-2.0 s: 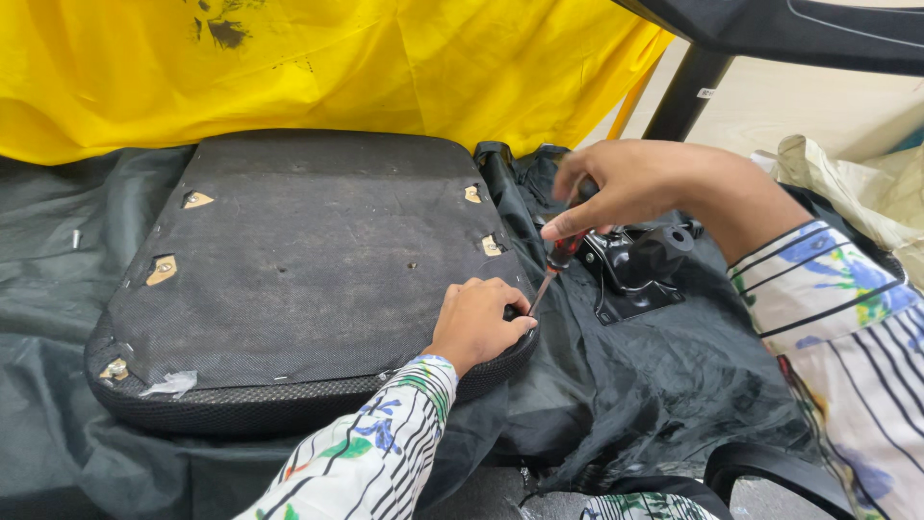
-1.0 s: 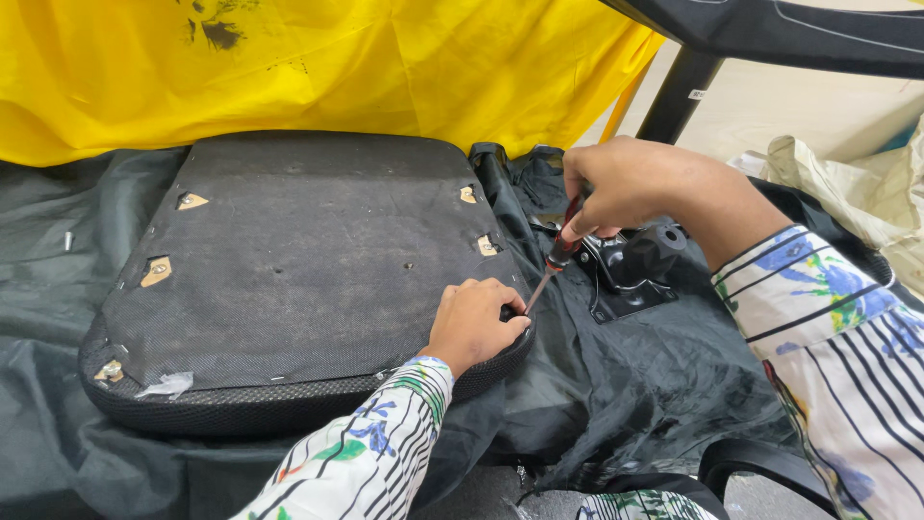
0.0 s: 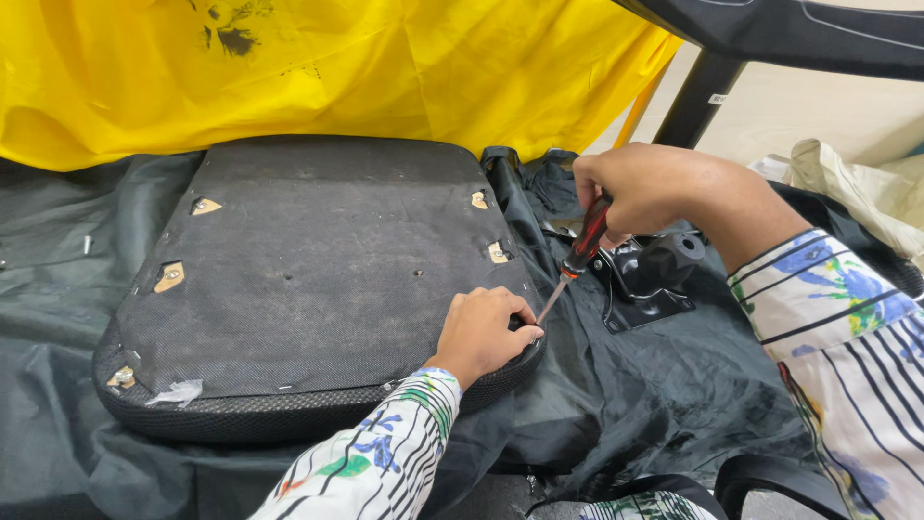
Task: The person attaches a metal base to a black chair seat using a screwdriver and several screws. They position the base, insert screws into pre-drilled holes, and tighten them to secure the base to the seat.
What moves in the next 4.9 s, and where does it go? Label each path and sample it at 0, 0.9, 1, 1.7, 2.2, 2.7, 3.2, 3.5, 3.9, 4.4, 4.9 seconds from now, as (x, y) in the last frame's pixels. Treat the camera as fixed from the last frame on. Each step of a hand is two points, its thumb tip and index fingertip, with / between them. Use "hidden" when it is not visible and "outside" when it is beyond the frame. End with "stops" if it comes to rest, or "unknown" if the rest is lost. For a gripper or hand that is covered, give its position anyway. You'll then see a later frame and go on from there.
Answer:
right hand: (606, 247)/(593, 206) (590, 256)/(602, 216) (578, 242)/(607, 226) (605, 251)/(594, 206) (570, 220)/(626, 233) (579, 246)/(594, 224) (594, 252)/(597, 197) (583, 237)/(598, 215) (574, 239)/(603, 204) (559, 226)/(608, 226) (589, 240)/(593, 215)

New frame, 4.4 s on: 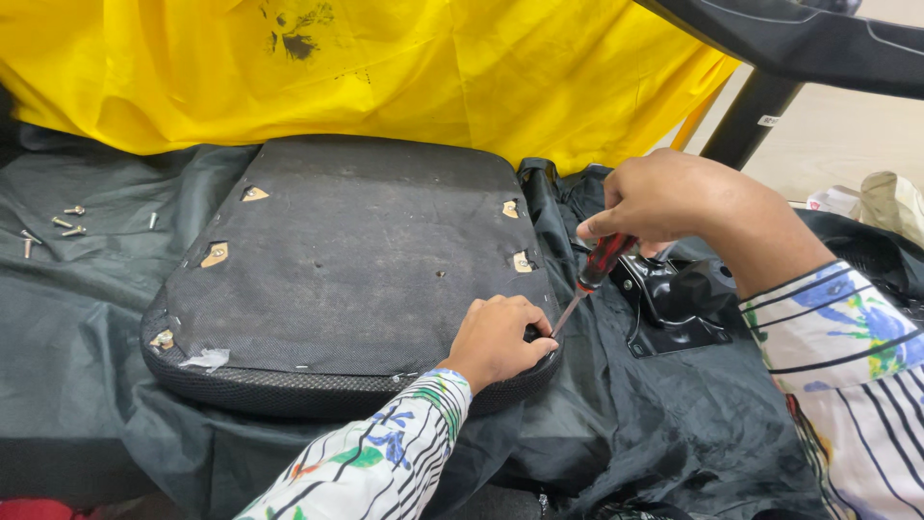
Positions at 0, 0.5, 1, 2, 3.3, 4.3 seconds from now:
right hand: (583, 237)/(635, 241) (614, 253)/(621, 228) (622, 263)/(612, 215) (605, 261)/(616, 227) (611, 279)/(618, 226) (587, 243)/(670, 252)

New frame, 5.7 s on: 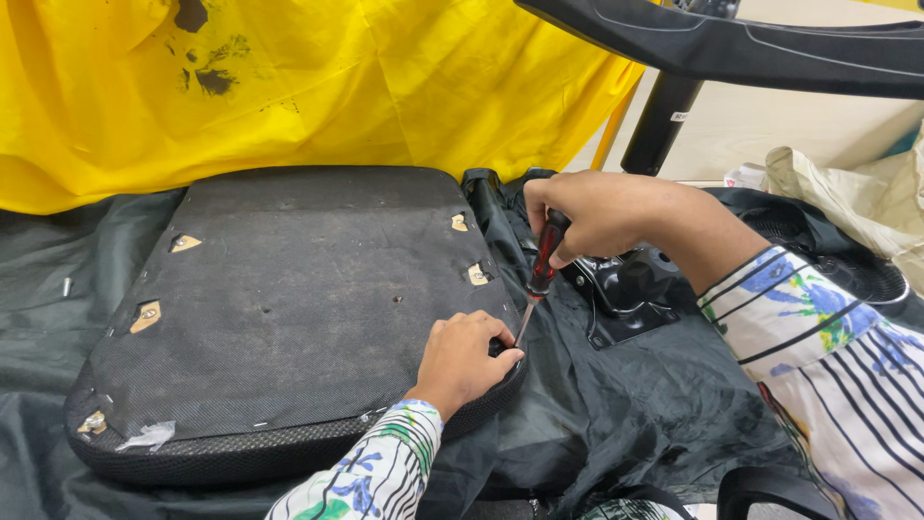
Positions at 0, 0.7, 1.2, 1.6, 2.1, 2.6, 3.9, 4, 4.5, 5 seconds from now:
right hand: (549, 269)/(546, 231) (553, 276)/(549, 220) (537, 250)/(611, 254) (558, 285)/(535, 232) (553, 262)/(606, 256) (582, 276)/(566, 234) (535, 261)/(556, 238) (530, 254)/(564, 243) (583, 278)/(574, 232) (530, 253)/(586, 246)

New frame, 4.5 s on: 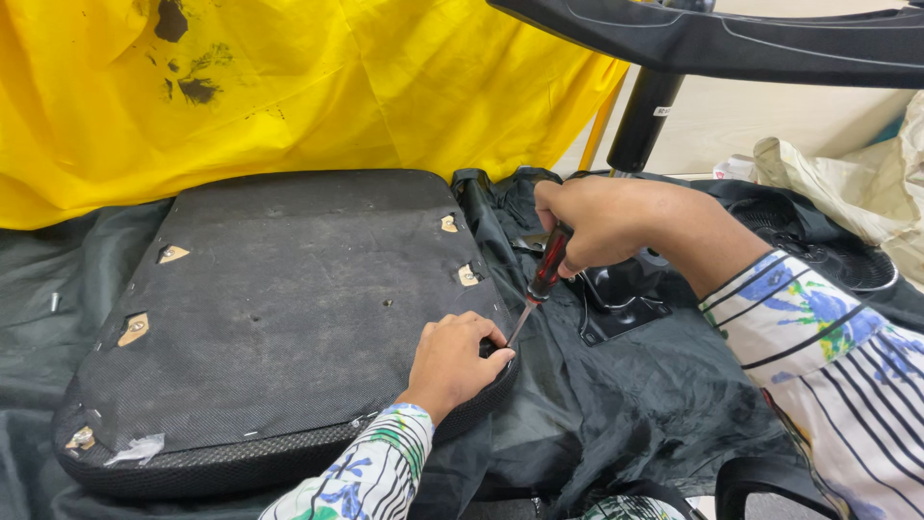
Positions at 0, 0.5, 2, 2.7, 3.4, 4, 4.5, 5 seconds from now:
right hand: (572, 276)/(561, 230) (518, 252)/(574, 244) (513, 251)/(562, 244) (551, 250)/(551, 220) (566, 235)/(548, 215) (562, 227)/(532, 207) (523, 216)/(575, 223) (551, 229)/(558, 215)

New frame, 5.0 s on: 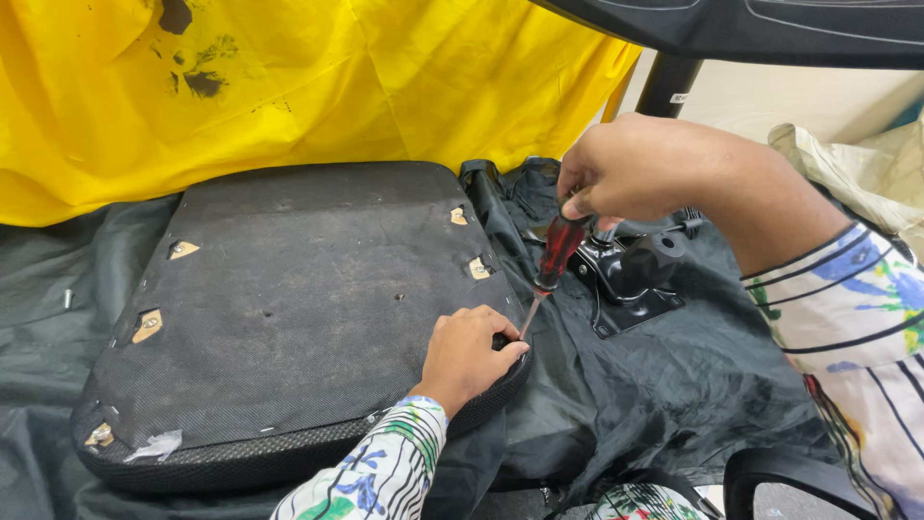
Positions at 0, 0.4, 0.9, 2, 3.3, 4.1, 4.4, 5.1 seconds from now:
right hand: (568, 217)/(575, 203) (541, 221)/(542, 191) (547, 216)/(600, 223) (559, 217)/(566, 201) (551, 204)/(622, 219) (540, 231)/(529, 207) (533, 222)/(597, 223) (532, 220)/(572, 225)

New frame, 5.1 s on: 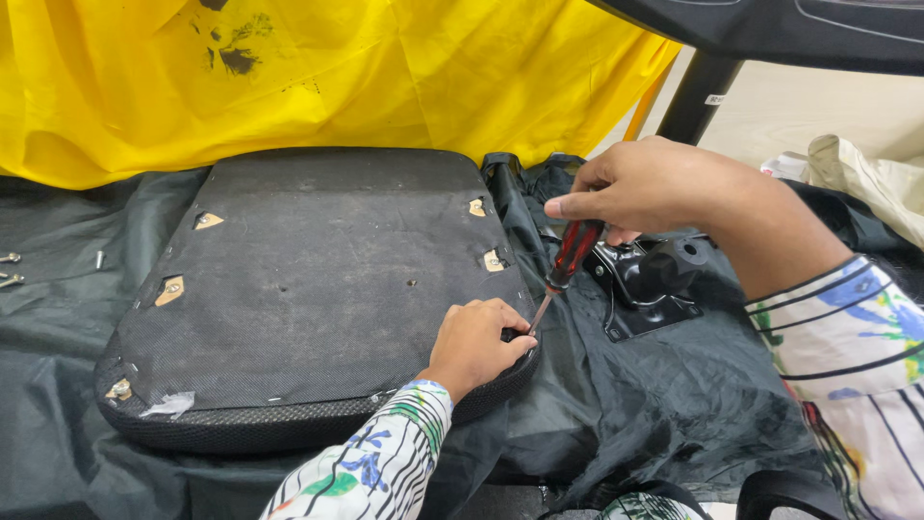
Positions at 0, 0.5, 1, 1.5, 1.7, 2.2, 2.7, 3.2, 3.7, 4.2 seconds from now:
red and black screwdriver: (564, 263) (572, 259) (569, 259) (569, 253) (571, 255) (571, 258) (546, 257) (559, 266) (550, 256) (618, 240)
left hand: (535, 341)/(527, 331) (533, 341)/(529, 331) (533, 340)/(527, 329) (534, 339)/(529, 329) (535, 341)/(529, 331) (535, 345)/(529, 336) (535, 349)/(528, 341) (538, 353)/(530, 346) (539, 347)/(532, 341) (569, 307)/(552, 310)
right hand: (554, 212)/(594, 220) (579, 209)/(613, 211) (587, 216)/(603, 212) (581, 210)/(605, 208) (589, 213)/(588, 208) (588, 214)/(606, 213) (550, 222)/(552, 208) (564, 222)/(576, 221) (532, 217)/(574, 196) (624, 183)/(629, 207)

